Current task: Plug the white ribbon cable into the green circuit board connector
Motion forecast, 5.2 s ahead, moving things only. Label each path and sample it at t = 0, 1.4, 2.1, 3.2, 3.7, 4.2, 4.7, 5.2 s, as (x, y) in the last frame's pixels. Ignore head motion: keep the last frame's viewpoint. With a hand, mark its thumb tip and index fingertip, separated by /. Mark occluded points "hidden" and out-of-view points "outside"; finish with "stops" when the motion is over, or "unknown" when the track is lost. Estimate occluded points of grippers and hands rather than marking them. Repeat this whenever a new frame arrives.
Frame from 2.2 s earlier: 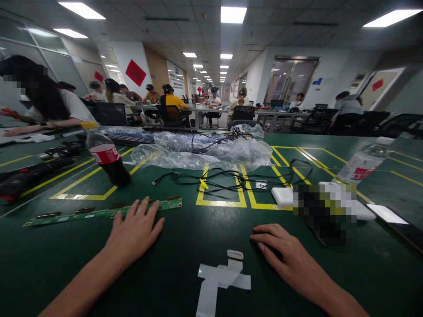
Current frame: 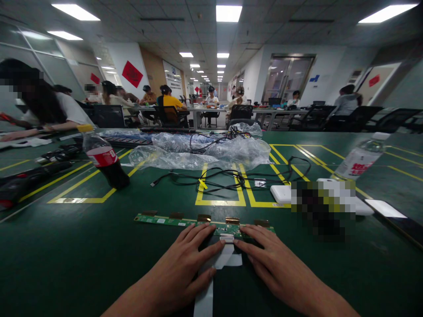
white ribbon cable: (219, 262) (219, 260) (219, 261) (215, 259) (150, 250) (129, 231) (129, 233) (126, 234)
long green circuit board: (204, 225) (206, 226) (206, 226) (203, 226) (150, 218) (116, 211) stops
left hand: (209, 269)/(226, 244) (208, 267)/(224, 242) (207, 265)/(224, 245) (208, 258)/(221, 233) (153, 233)/(156, 220) (126, 219)/(130, 211) (122, 222)/(127, 208) (122, 217)/(125, 206)
right hand: (254, 258)/(233, 243) (255, 261)/(233, 245) (253, 263)/(233, 245) (255, 256)/(238, 240) (263, 239)/(251, 231) unknown

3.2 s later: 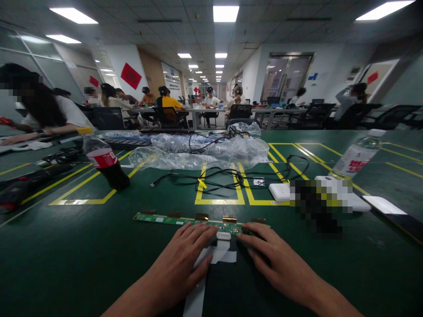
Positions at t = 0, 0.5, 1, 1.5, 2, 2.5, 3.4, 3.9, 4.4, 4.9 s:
white ribbon cable: (214, 256) (150, 249) (129, 231) (130, 233) (127, 234) (164, 238) (222, 277) (222, 277) (222, 277) (231, 278)
long green circuit board: (202, 224) (150, 217) (117, 211) (115, 210) (115, 210) (115, 210) (115, 210) (127, 213) (192, 228) (202, 224)
left hand: (207, 256)/(219, 231) (153, 232)/(156, 220) (126, 219)/(130, 211) (122, 222)/(128, 209) (122, 217)/(125, 206) (155, 251)/(164, 231) (188, 237)/(197, 223) (147, 214)/(141, 211) (195, 243)/(204, 224) (219, 288)/(242, 261)
right hand: (254, 252)/(237, 238) (261, 236)/(250, 229) unknown

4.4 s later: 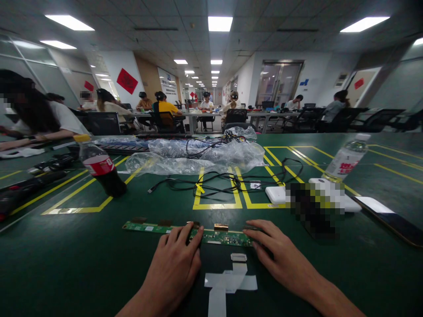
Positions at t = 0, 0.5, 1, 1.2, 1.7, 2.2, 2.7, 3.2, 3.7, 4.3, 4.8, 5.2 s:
white ribbon cable: (221, 283) (230, 283) (221, 263) (223, 264) (223, 265) (220, 264) stops
long green circuit board: (190, 233) (201, 230) stops
left hand: (194, 249)/(202, 229) (219, 293)/(240, 265) (206, 275)/(228, 250) (205, 275)/(229, 253) (207, 280)/(229, 253) (209, 283)/(225, 249) (211, 281)/(224, 246) (210, 284)/(224, 247) (209, 274)/(225, 246) (209, 269)/(224, 244) (210, 277)/(225, 245) (211, 274)/(226, 246)
right hand: (257, 245)/(242, 234) (253, 248)/(241, 238) (253, 249)/(239, 240) (252, 253)/(236, 240) (252, 262)/(230, 245) (249, 261)/(230, 244) (251, 264)/(231, 248) (249, 264)/(230, 245) stops

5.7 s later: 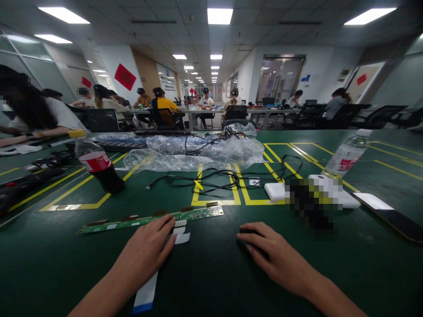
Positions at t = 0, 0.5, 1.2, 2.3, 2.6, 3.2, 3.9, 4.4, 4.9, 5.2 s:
white ribbon cable: (162, 255) (116, 247) (104, 243) (220, 268) (209, 276) (209, 276) (209, 276) (211, 264) (211, 262) (208, 263)
long green circuit board: (152, 220) (111, 218) (97, 212) (94, 214) (94, 214) (132, 218) (182, 224) (188, 225) (189, 230) (190, 230)
left hand: (175, 235)/(176, 220) (120, 230)/(130, 217) (111, 222)/(119, 208) (212, 293)/(217, 263) (205, 263)/(213, 243) unknown
right hand: (251, 248)/(237, 238) (252, 246)/(238, 238) (251, 245)/(238, 237) (250, 245)/(236, 238) (250, 244)/(237, 237) (251, 246)/(238, 238) (251, 247)/(235, 232) (244, 253)/(229, 236) (246, 253)/(231, 236) (238, 265)/(223, 241)

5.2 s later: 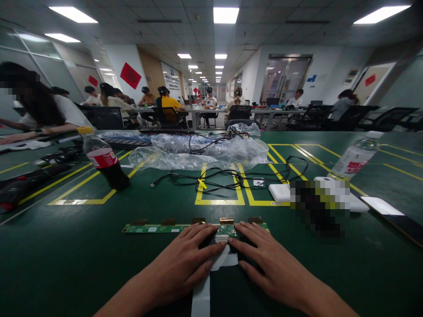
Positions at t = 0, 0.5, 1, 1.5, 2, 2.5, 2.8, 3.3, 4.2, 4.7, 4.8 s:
white ribbon cable: (217, 262) (217, 261) (218, 262) (217, 263) (217, 262) (219, 258) (220, 259) (221, 260) (134, 234) (96, 242) (96, 243)
long green circuit board: (196, 229) (196, 229) (199, 231) (200, 230) (200, 230) (200, 227) (200, 227) (201, 229) (117, 214) (94, 213) (93, 213)
left hand: (206, 261)/(226, 245) (203, 262)/(222, 243) (205, 269)/(225, 248) (206, 268)/(225, 246) (207, 268)/(226, 246) (209, 262)/(224, 243) (208, 263)/(224, 245) (212, 266)/(225, 244) (127, 230)/(133, 217) (106, 218)/(113, 215) (109, 219)/(114, 215)
right hand: (243, 265)/(227, 240) (245, 266)/(227, 243) (249, 267)/(231, 245) (249, 268)/(232, 243) (248, 268)/(232, 243) (247, 267)/(231, 241) (247, 268)/(230, 243) (249, 269)/(232, 242) (255, 254)/(241, 242) stops

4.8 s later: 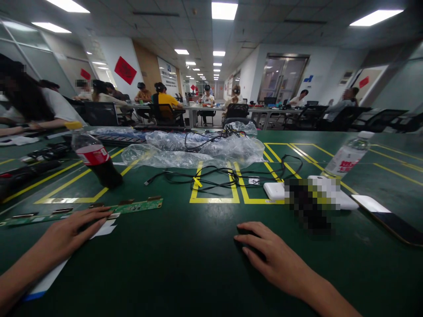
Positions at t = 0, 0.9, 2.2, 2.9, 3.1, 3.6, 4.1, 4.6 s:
white ribbon cable: (85, 242) (87, 253) (233, 287) (218, 275) (206, 277) (204, 279) (204, 279) (209, 274)
long green circuit board: (81, 212) (80, 214) (80, 214) (80, 214) (80, 214) (83, 216) (157, 226) (186, 231)
left hand: (100, 218)/(106, 214) (100, 224)/(107, 214) (214, 283)/(235, 265) (198, 283)/(227, 265) (191, 264)/(209, 252) (127, 220)/(117, 210) (174, 248)/(185, 227) (194, 258)/(212, 235)
right hand: (246, 251)/(234, 240) (247, 251)/(234, 240) (239, 265)/(226, 239) (239, 287)/(212, 267) (240, 295)/(216, 276) (243, 304)/(218, 280) (239, 302)/(219, 279) (239, 297)/(219, 276)

